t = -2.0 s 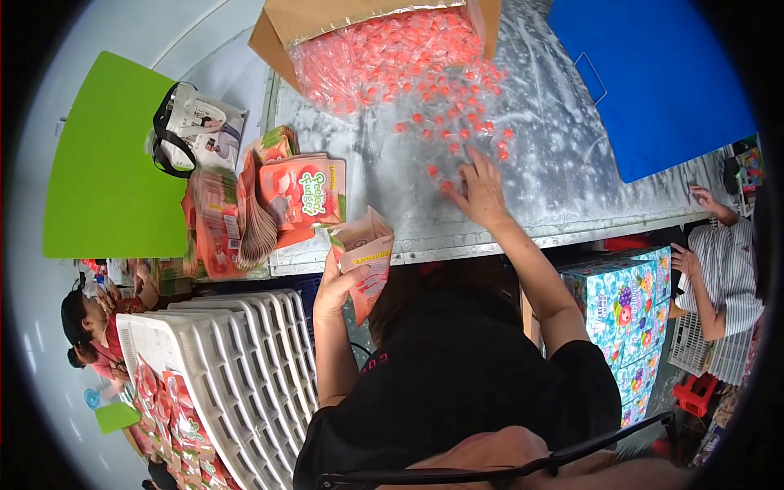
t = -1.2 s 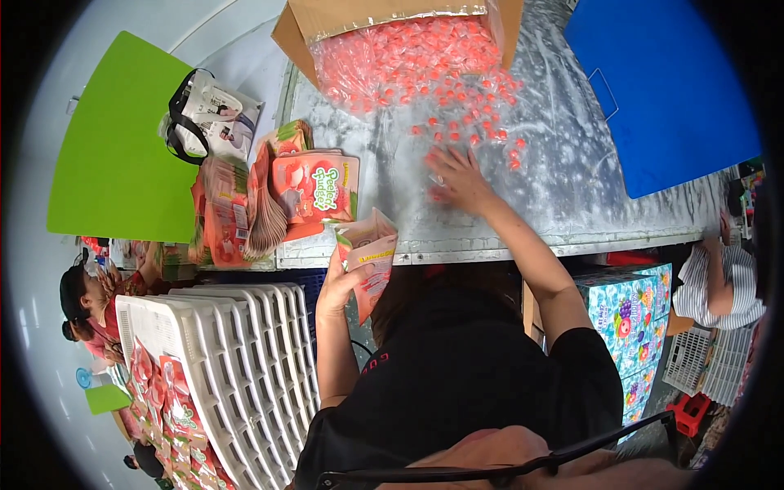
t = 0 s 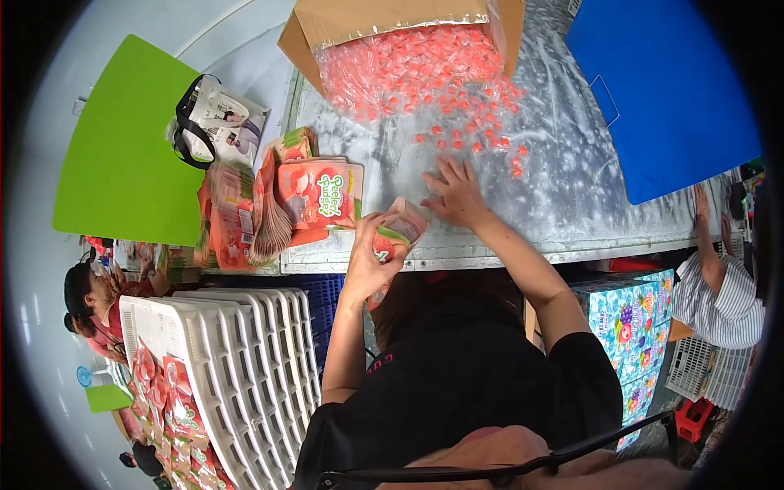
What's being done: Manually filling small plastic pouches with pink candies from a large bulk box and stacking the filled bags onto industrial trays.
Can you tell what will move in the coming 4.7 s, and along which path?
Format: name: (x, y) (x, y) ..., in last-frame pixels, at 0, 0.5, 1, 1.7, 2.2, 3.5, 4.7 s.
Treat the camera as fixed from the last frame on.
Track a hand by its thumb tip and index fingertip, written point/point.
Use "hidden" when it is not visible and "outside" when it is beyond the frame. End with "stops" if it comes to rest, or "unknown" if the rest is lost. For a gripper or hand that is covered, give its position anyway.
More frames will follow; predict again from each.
red printed candy pouch: (394, 240) (400, 227) (406, 222) (385, 223) hidden (410, 202) (387, 216)
handful of pink wrapped candies: (449, 182) (457, 174) (419, 201) hidden hidden hidden hidden
handful of pink wrapped candies: (447, 142) (447, 142) (447, 142) (444, 142) (428, 149) (421, 183) hidden
handful of pink wrapped candies: hidden hidden hidden (511, 154) (511, 154) (511, 154) (465, 178)
left hand: (401, 256)/(389, 216) (410, 245)/(394, 204) (419, 239)/(398, 200) (397, 237)/(370, 204) unknown
right hand: (431, 197)/(430, 172) (436, 175)/(443, 174) (424, 188)/(416, 186) (443, 165)/(446, 144) (418, 160)/(420, 150) (429, 167)/(416, 167) (465, 185)/(472, 153)

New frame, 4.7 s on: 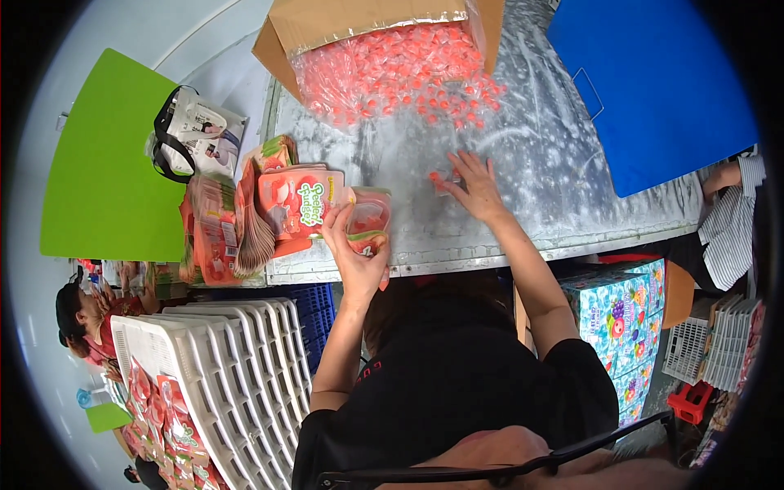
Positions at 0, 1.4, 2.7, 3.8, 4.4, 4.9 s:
red printed candy pouch: (368, 224) (415, 219) (368, 215) (385, 245) (390, 240) (390, 240)
handful of pink wrapped candies: (446, 179) (462, 172) hidden hidden hidden hidden
left hand: (379, 239)/(352, 205) (433, 239)/(396, 198) (375, 222)/(370, 210) (336, 211)/(351, 218) (348, 205)/(357, 195) (351, 205)/(355, 196)
right hand: (446, 186)/(452, 154) (476, 150)/(465, 150) (400, 234)/(404, 224) (403, 215)/(403, 202) (400, 209)/(409, 195) (398, 207)/(409, 211)

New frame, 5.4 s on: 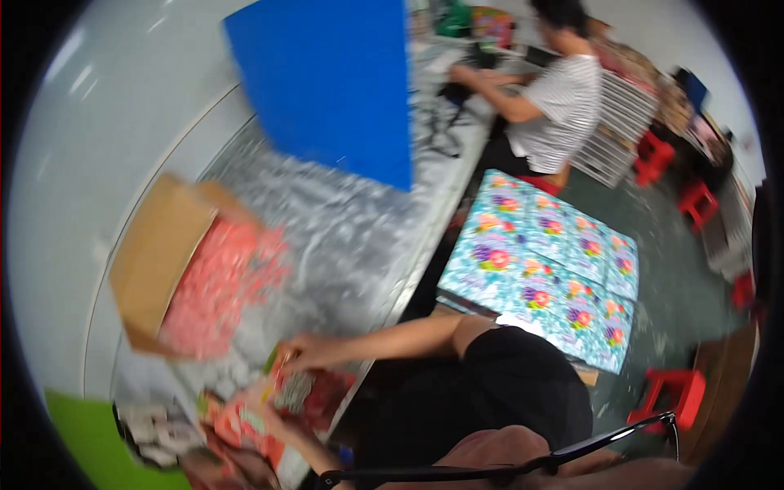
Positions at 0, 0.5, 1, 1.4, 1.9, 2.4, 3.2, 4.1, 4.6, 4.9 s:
red printed candy pouch: (306, 393) (298, 389) (285, 393) (265, 427) hidden hidden hidden hidden hidden hidden
red printed candy pouch: (244, 423) (244, 423) (244, 423) (244, 423) (244, 423) (244, 423) (244, 423) (249, 398) (260, 401) (265, 417)
left hand: (267, 401)/(271, 390) (271, 396)/(275, 380) (268, 404)/(271, 396) (249, 430)/(253, 426) unknown
right hand: (286, 374)/(287, 376) (280, 356)/(280, 356) (272, 355)/(266, 354) (243, 367)/(241, 370) (235, 371)/(232, 376) (283, 374)/(285, 377) (289, 358)/(292, 358) (304, 366)/(305, 369) (291, 377)/(280, 377) (308, 394)/(295, 394)

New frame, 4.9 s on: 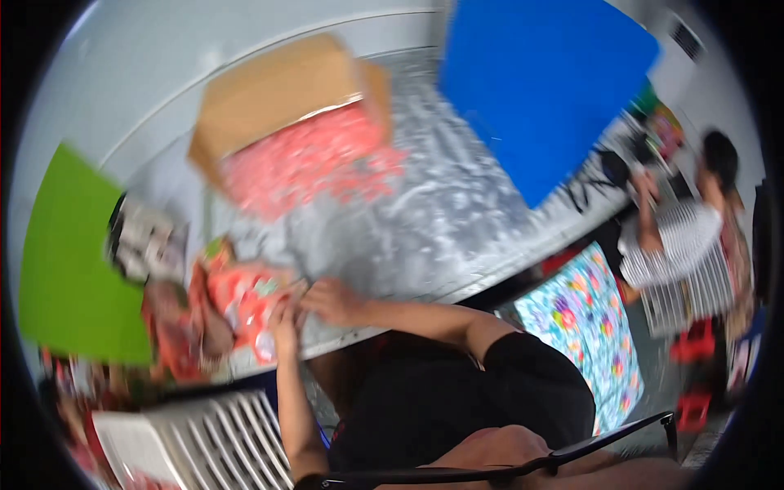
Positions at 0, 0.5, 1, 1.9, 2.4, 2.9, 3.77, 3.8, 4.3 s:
red printed candy pouch: (260, 304) (272, 290) (340, 326) (343, 367) (357, 362) (354, 354) (319, 349) stops
left hand: (289, 303)/(295, 303) (320, 294)/(316, 297) (355, 353)/(366, 278) (345, 371)/(364, 324) unknown
right hand: (319, 312)/(308, 304) (324, 335)/(313, 322) (333, 344)/(324, 339) (359, 374)/(359, 365) (364, 384)/(353, 383) (365, 382)/(350, 377) (277, 197)/(274, 172) (265, 205)/(262, 179) (291, 217)/(284, 199)

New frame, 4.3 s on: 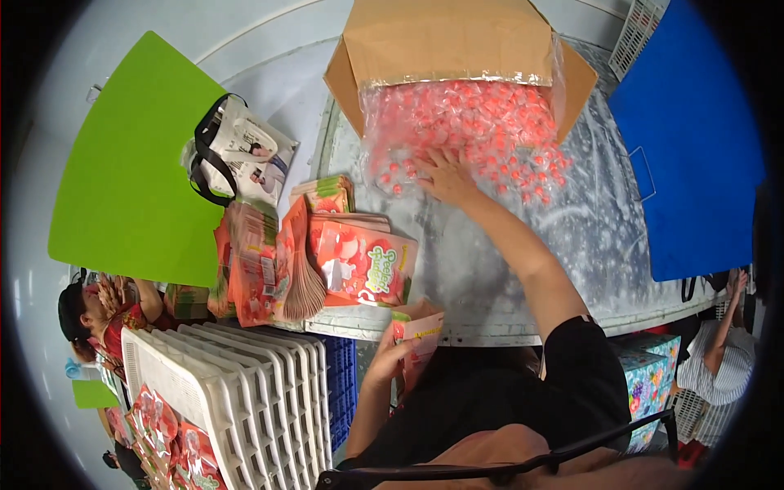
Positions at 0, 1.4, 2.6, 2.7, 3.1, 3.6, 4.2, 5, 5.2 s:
red printed candy pouch: (416, 342) (420, 360) (416, 360) (419, 360) (418, 351) (431, 324) (435, 327) (427, 329) (428, 329)
handful of pink wrapped candies: hidden hidden hidden hidden hidden (484, 235) (484, 235) (470, 243) (468, 244)
left hand: (414, 341)/(411, 314) (418, 362)/(414, 331) (416, 360)/(411, 329) (417, 360)/(413, 329) (422, 363)/(413, 327) (444, 338)/(428, 303) (463, 335)/(438, 296) (442, 341)/(412, 305) (441, 342)/(414, 305)
right hand: (420, 182)/(416, 158) (502, 280)/(494, 265) (494, 272)/(489, 254) (493, 280)/(487, 265) (458, 302)/(453, 274) (473, 278)/(474, 271) (443, 304)/(443, 293) (446, 235)/(449, 211) (462, 252)/(464, 229)

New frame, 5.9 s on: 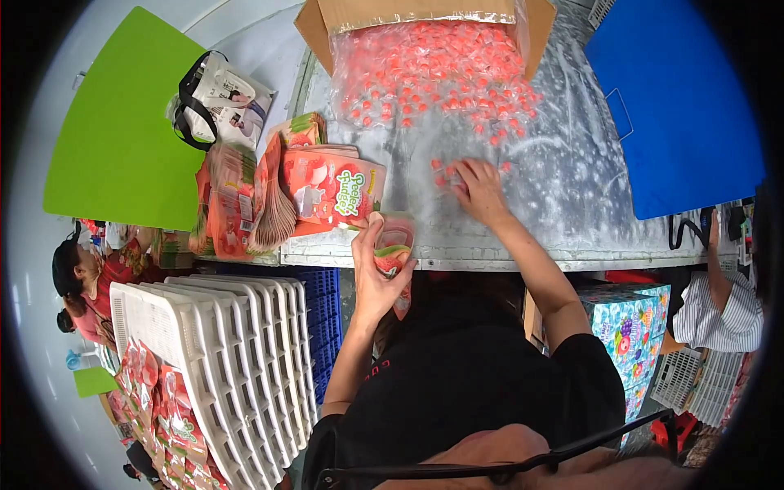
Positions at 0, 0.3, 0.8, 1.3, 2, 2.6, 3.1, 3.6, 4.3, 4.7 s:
red printed candy pouch: (391, 248) (391, 249) (406, 230) (416, 224) (396, 225) (392, 232) (394, 235) (393, 235) (401, 233) (420, 224)
handful of pink wrapped candies: (446, 175) (439, 179) (460, 174) (437, 201) hidden hidden hidden hidden hidden hidden
handful of pink wrapped candies: hidden hidden hidden (504, 138) (503, 123) (484, 188) (488, 188) (488, 188) (462, 199) (453, 205)
right hand: (455, 190)/(454, 164) (441, 190)/(437, 160) (450, 163)/(453, 164) (445, 174)/(432, 170) (475, 130)/(487, 114) (493, 169)/(489, 156) (474, 163)/(473, 147) (518, 157)/(511, 148) (460, 205)/(458, 193) (461, 207)/(458, 197)

